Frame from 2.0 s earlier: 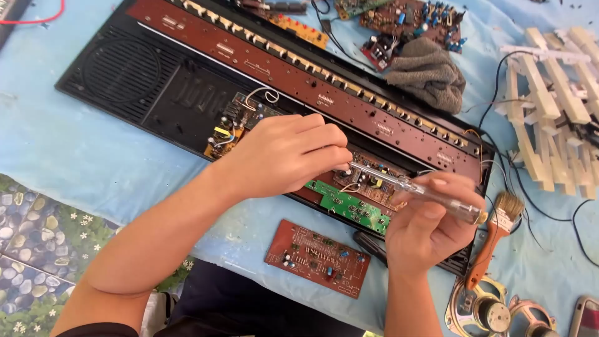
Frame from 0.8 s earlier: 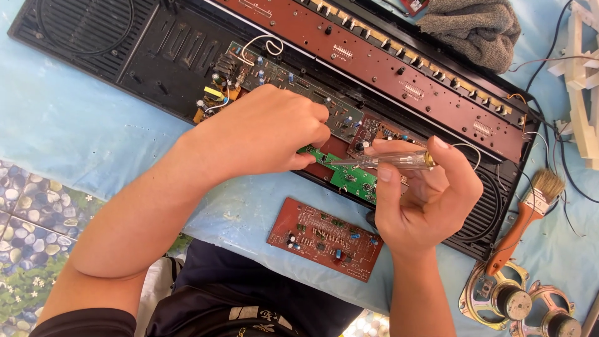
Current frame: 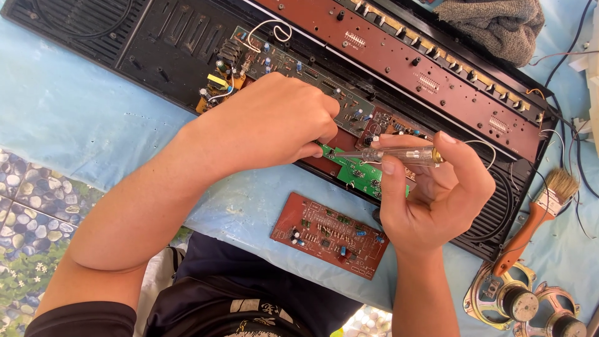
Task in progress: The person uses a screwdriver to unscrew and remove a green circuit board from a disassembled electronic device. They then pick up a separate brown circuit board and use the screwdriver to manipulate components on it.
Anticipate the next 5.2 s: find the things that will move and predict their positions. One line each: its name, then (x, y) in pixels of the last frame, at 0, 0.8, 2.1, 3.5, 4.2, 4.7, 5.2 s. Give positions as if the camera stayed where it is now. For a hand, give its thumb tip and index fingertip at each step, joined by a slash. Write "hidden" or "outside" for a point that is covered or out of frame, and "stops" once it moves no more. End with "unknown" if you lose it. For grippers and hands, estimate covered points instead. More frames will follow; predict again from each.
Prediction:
clear-handled screwdriver with gold cap: (389, 154) (391, 154) (393, 155) (394, 148) (371, 166) (389, 162) (391, 160)
right hand: (394, 158)/(444, 144) (399, 156)/(445, 144) (403, 153)/(450, 142) (408, 146)/(451, 139) (377, 179)/(406, 164) (396, 166)/(439, 155) (401, 160)/(439, 155)

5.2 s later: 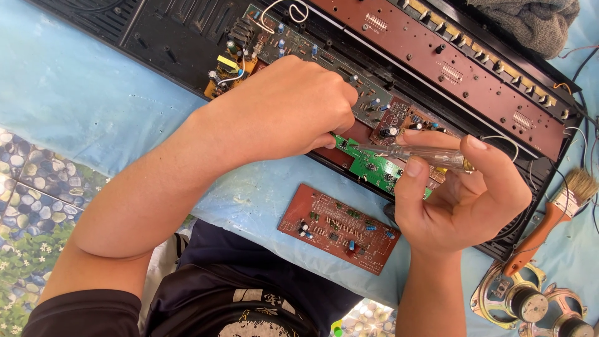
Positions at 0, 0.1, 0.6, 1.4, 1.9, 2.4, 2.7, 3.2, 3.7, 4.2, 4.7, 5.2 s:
clear-handled screwdriver with gold cap: (415, 154) (415, 154) (418, 156) (404, 133) (400, 135) (411, 138) (414, 137) (409, 141) (414, 146) (413, 146) (417, 143) (421, 143)
left hand: (324, 135)/(314, 129) (324, 135)/(314, 129) (325, 136)/(317, 129) (317, 120)/(308, 128) (314, 111)/(312, 125) (313, 113)/(309, 126) (317, 114)/(312, 126) (317, 111)/(315, 127) (326, 115)/(322, 128) (321, 111)/(318, 127) (320, 111)/(316, 127) (315, 111)/(314, 127)
right hand: (425, 154)/(470, 150) (426, 156)/(470, 152) (430, 159)/(473, 152) (385, 136)/(423, 119) (373, 131)/(389, 127) (399, 140)/(412, 98) (403, 139)/(409, 107) (382, 131)/(396, 131) (399, 145)/(401, 122) (397, 147)/(399, 124) (391, 139)/(409, 132) (406, 141)/(409, 121)

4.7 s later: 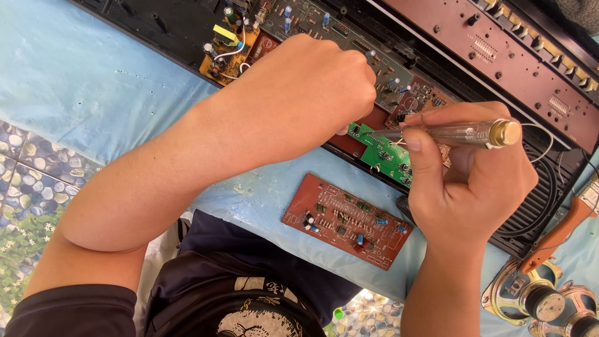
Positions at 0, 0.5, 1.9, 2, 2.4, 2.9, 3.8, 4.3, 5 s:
clear-handled screwdriver with gold cap: (446, 132) (451, 133) (445, 136) (446, 135) (453, 137) (453, 139) (459, 144) stops
right hand: (417, 127)/(436, 119) (434, 130)/(437, 106) (417, 129)/(429, 126) (417, 127)/(429, 122) (422, 127)/(442, 124) (418, 124)/(455, 134) (437, 142)/(435, 124) (439, 138)/(443, 134) (437, 130)/(454, 131)

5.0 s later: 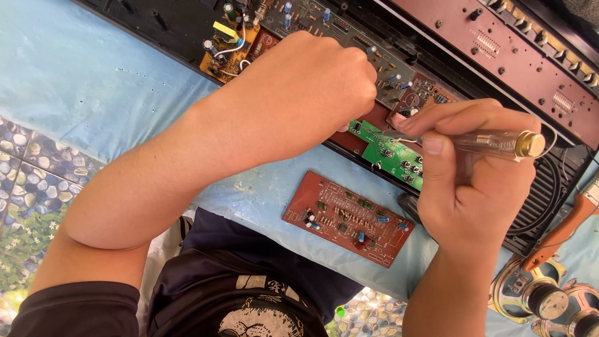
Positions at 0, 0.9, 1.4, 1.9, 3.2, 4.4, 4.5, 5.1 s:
clear-handled screwdriver with gold cap: (462, 141) (462, 144) (474, 147) (462, 159) (474, 157) (466, 140) (464, 141) (465, 156)
left hand: (324, 87)/(324, 108) (323, 93)/(319, 111) (340, 118)/(323, 119) (339, 118)/(324, 118) (328, 105)/(316, 120) (324, 103)/(317, 121) (325, 104)/(317, 121) (332, 106)/(320, 121)
right hand: (439, 128)/(457, 129) (430, 118)/(476, 132) (430, 129)/(476, 137) (433, 141)/(458, 146) (446, 132)/(465, 146) (448, 124)/(499, 119) (442, 125)/(494, 125) (437, 130)/(490, 136)

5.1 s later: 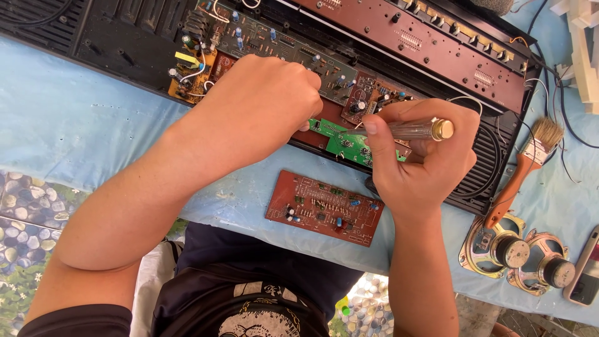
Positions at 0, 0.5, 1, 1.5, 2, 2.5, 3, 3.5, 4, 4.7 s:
clear-handled screwdriver with gold cap: (398, 131) (397, 130) (391, 128) (390, 128) (385, 131) (388, 129) (386, 131) (388, 130) (376, 143) (379, 139)
left hand: (293, 110)/(284, 124) (282, 109)/(282, 125) (281, 105)/(283, 125) (283, 104)/(283, 125) (281, 103)/(282, 124) (281, 103)/(283, 124) (279, 104)/(282, 123) (280, 102)/(283, 123) (309, 110)/(296, 121) (286, 107)/(285, 120)
right hand: (372, 114)/(413, 112) (368, 113)/(407, 114) (369, 116)/(377, 117) (362, 115)/(385, 121) (367, 124)/(362, 115) (361, 113)/(376, 123) (365, 118)/(361, 122) (362, 118)/(381, 125) (332, 125)/(372, 141) (345, 126)/(365, 136)

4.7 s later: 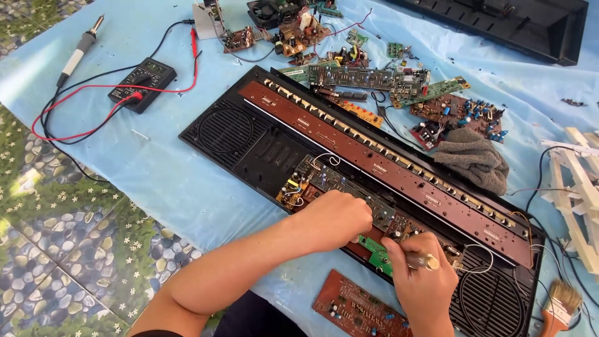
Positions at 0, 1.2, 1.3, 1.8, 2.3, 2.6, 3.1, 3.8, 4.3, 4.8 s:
clear-handled screwdriver with gold cap: (412, 258) (412, 256) (411, 256) (412, 258) (414, 258) (416, 258) (418, 257) (420, 257) (431, 252) (435, 251)
left hand: (345, 224)/(343, 233) (348, 227)/(343, 233) (346, 226)/(342, 232) (346, 224)/(343, 232) (348, 226)/(342, 233) (349, 229)/(344, 233) (351, 229)/(345, 234) (347, 227)/(343, 234) (355, 239)/(353, 232) (357, 238)/(353, 232)
right hand: (387, 244)/(402, 255) (393, 241)/(399, 251) (391, 242)/(398, 250) (392, 243)/(399, 252) (394, 242)/(401, 252) (395, 242)/(402, 252) (397, 242)/(403, 251) (399, 241)/(403, 249) (434, 248)/(408, 245) (425, 240)/(426, 239)

